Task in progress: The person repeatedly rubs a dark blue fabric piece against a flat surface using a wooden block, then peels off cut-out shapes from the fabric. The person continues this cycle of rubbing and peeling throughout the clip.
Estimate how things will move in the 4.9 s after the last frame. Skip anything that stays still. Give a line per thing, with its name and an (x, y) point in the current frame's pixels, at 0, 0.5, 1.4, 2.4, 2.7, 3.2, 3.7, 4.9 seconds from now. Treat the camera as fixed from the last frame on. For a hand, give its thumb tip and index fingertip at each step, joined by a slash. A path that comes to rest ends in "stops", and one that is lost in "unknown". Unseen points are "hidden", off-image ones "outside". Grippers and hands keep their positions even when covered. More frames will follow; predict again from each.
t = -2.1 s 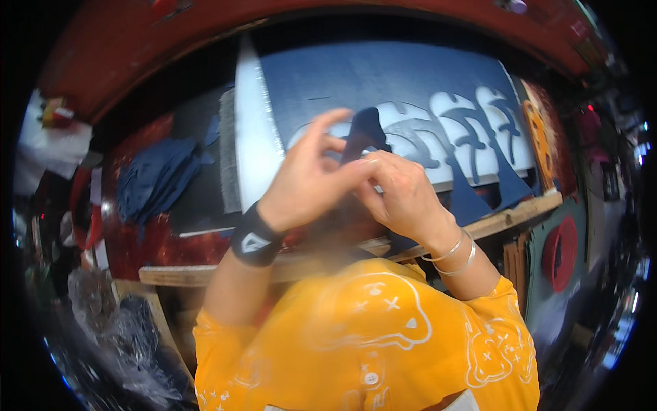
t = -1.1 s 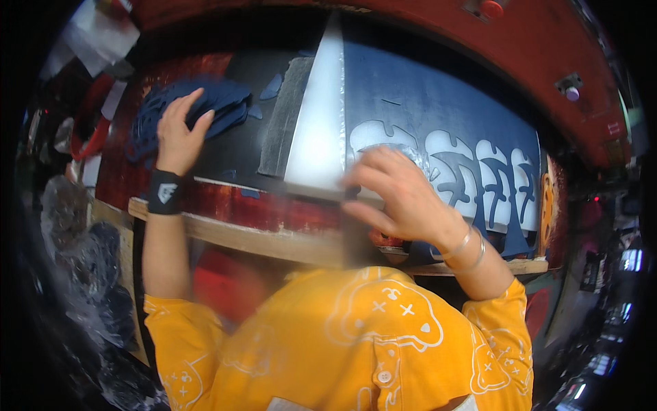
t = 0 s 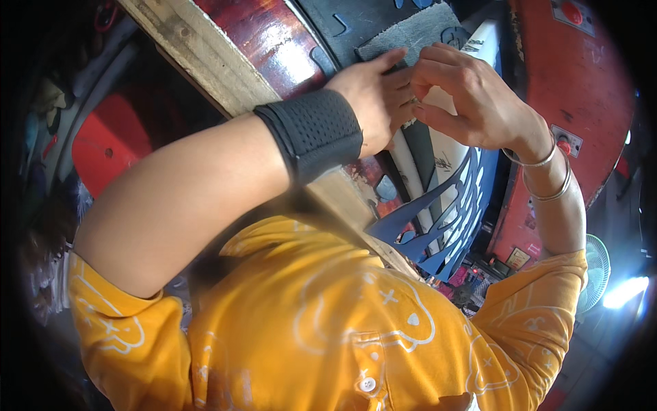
large dark blue fabric sheet: (472, 185) (472, 185) (475, 180) (464, 171) (464, 171) (455, 171) (469, 180) (440, 185)
white cutting board: (452, 118) (448, 118) (495, 78) (480, 59) (483, 66) (477, 61) (516, 85) (490, 71)
left hand: (389, 128)/(410, 104) (382, 136)/(389, 115) (404, 26)/outside (407, 15)/outside (409, 28)/outside (393, 24)/outside (453, 80)/(470, 41) (433, 196)/(469, 177)
right hand: (423, 112)/(424, 91) (406, 84)/(404, 69) (457, 264)/(456, 260) (455, 249)/(464, 248) (452, 255)/(461, 253) (447, 262)/(456, 259) (463, 273)/(473, 262) (439, 261)/(458, 258)

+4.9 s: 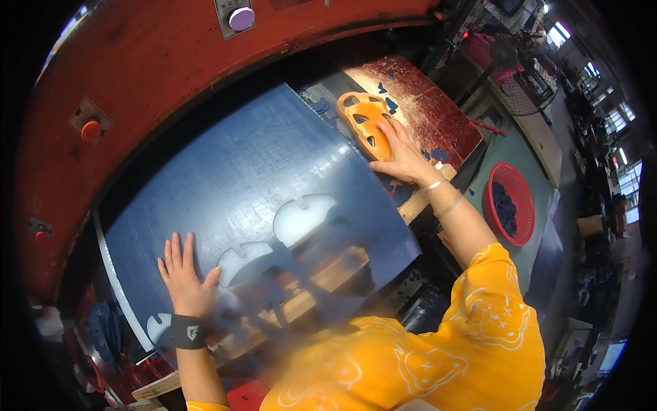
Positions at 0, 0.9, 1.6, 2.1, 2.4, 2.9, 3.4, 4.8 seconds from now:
orange cutting die: (370, 125) (422, 188) (212, 250) (144, 233) (143, 238) (137, 253) (132, 253) hidden
large dark blue fabric sheet: (251, 195) (221, 217) stops
left hand: (214, 275)/(189, 238) (350, 289)/(348, 251) (163, 319)/(155, 299) (175, 316)/(164, 302) (169, 317)/(162, 308) (167, 318)/(162, 312) (169, 319)/(162, 313) (177, 290)/(170, 284)
right hand: (376, 167)/(382, 124) (458, 232)/(398, 176) (220, 284)/(210, 206) (159, 270)/(143, 235) (159, 273)/(140, 239) (151, 289)/(132, 259) (151, 290)/(132, 263) (234, 147)/(250, 120)

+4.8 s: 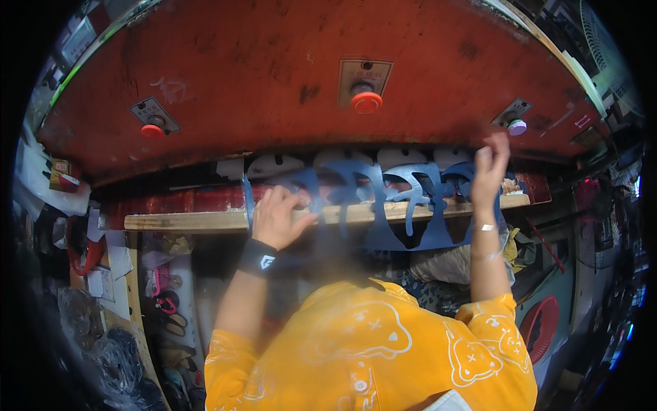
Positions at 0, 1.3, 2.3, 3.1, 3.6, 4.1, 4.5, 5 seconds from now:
orange cutting die: hidden (286, 188) (356, 203) (386, 162) (386, 162) (386, 162) (386, 162) (380, 212)
large dark blue fabric sheet: (370, 180) (370, 180) (370, 180) (388, 221) (414, 183) (414, 183) (400, 222) (400, 244)
white cutting board: (231, 170) (231, 170) (231, 170) (243, 205) (269, 161) (269, 161) (255, 203) (247, 238)
left hand: (311, 216)/(300, 206) (262, 231)/(238, 203) (304, 274)/(291, 245) (357, 278)/(351, 275) (375, 216)/(364, 220) (360, 218)/(351, 223) (361, 274)/(353, 280) (391, 285)/(350, 232)
right hand: (476, 152)/(488, 141) (284, 244)/(282, 193) (352, 255)/(354, 214) (528, 117)/(552, 121) (457, 211)/(459, 192) (430, 233)/(437, 201) (431, 223)/(430, 197) (373, 268)/(382, 218)

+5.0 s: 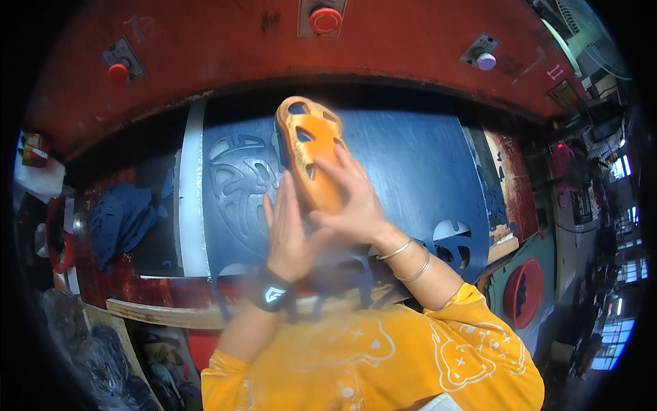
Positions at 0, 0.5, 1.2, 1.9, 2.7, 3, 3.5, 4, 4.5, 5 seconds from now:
orange cutting die: (313, 149) (382, 152) (376, 105) (376, 105) (376, 105) (368, 127) (387, 141) (409, 135) (404, 144) (404, 144)
large dark blue fabric sheet: (344, 190) (344, 190) (347, 159) (349, 131) (349, 151) (353, 170) (353, 170) (353, 170) (353, 170) (348, 173)
white cutting board: (192, 195) (192, 195) (189, 159) (187, 117) (190, 142) (188, 178) (188, 178) (188, 178) (188, 178) (174, 184)
left hand: (337, 232)/(288, 178) (339, 233)/(302, 191) (314, 216)/(306, 217) (312, 148)/(297, 152) (315, 192)/(298, 201) (347, 193)/(332, 165) (383, 205)/(357, 158) (372, 210)/(352, 166) (363, 205)/(351, 164) (327, 214)/(325, 186)
right hand: (316, 216)/(320, 160) (377, 202)/(380, 158) (458, 95)/(478, 81) (402, 158)/(404, 146) (414, 186)/(415, 178) (360, 176)/(376, 126) (387, 183)/(394, 135) (410, 183)/(418, 144) (447, 156)/(446, 146) (425, 204)/(447, 172)

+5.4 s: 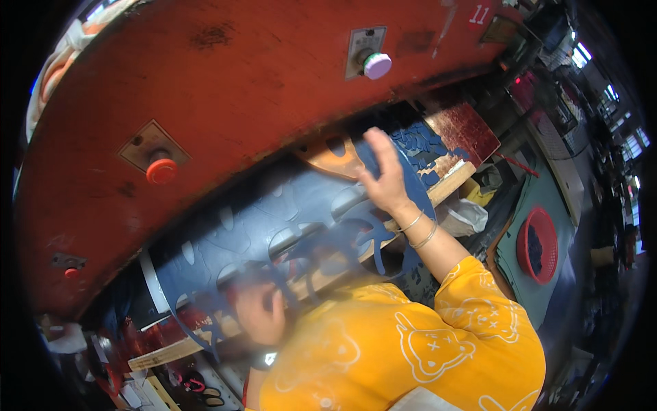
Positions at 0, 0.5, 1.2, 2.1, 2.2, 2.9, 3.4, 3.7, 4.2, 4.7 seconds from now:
orange cutting die: (334, 154) hidden hidden (315, 145) (317, 146) (376, 127) (411, 140) (398, 137) (409, 140) (409, 140)
white cutting board: (154, 285) (147, 269) stops
bunch of dark blue fabric cut-outs: hidden hidden hidden hidden hidden (321, 147) (321, 147) (321, 147) (305, 142) (300, 135)
left hand: (274, 294)/(269, 291) (280, 291)/(273, 292) (279, 289)/(273, 295) (308, 167)/(284, 147) (323, 172)/(293, 149) (353, 205)/(324, 171) (348, 202)/(345, 162) (364, 224)/(358, 185) (300, 130)/(302, 124) (262, 123)/(268, 111)
right hand: (357, 169)/(374, 132) (420, 137)/(446, 111) (413, 202)/(418, 187) (324, 185)/(318, 145) (325, 183)/(319, 143) (405, 110)/(368, 108) (416, 153)/(412, 127) (404, 160)/(400, 135) (342, 168)/(348, 153) (351, 149)/(352, 145)

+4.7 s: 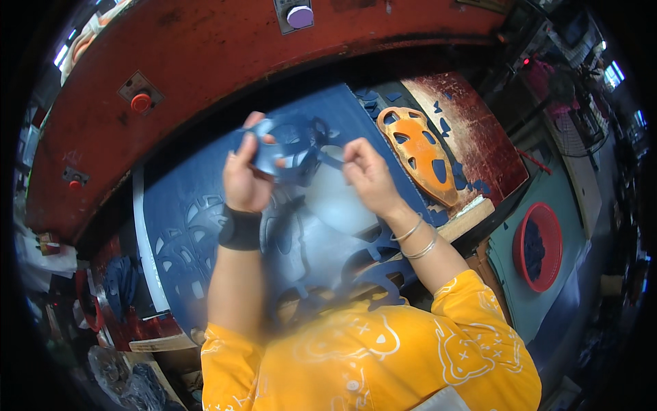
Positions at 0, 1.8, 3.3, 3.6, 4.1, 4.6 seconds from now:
bunch of dark blue fabric cut-outs: (287, 147) (224, 184) (220, 253) (180, 223) (153, 202) (89, 214)
left hand: (242, 138)/(252, 119) (205, 174)/(222, 163) (237, 281)/(247, 257) (151, 225)/(156, 205) (124, 187)/(138, 170) (98, 234)/(92, 209)
right hand: (345, 167)/(346, 162) (282, 272)/(287, 250) (310, 196)/(310, 184) (221, 255)/(217, 240) (188, 238)/(180, 232) (235, 253)/(231, 251)

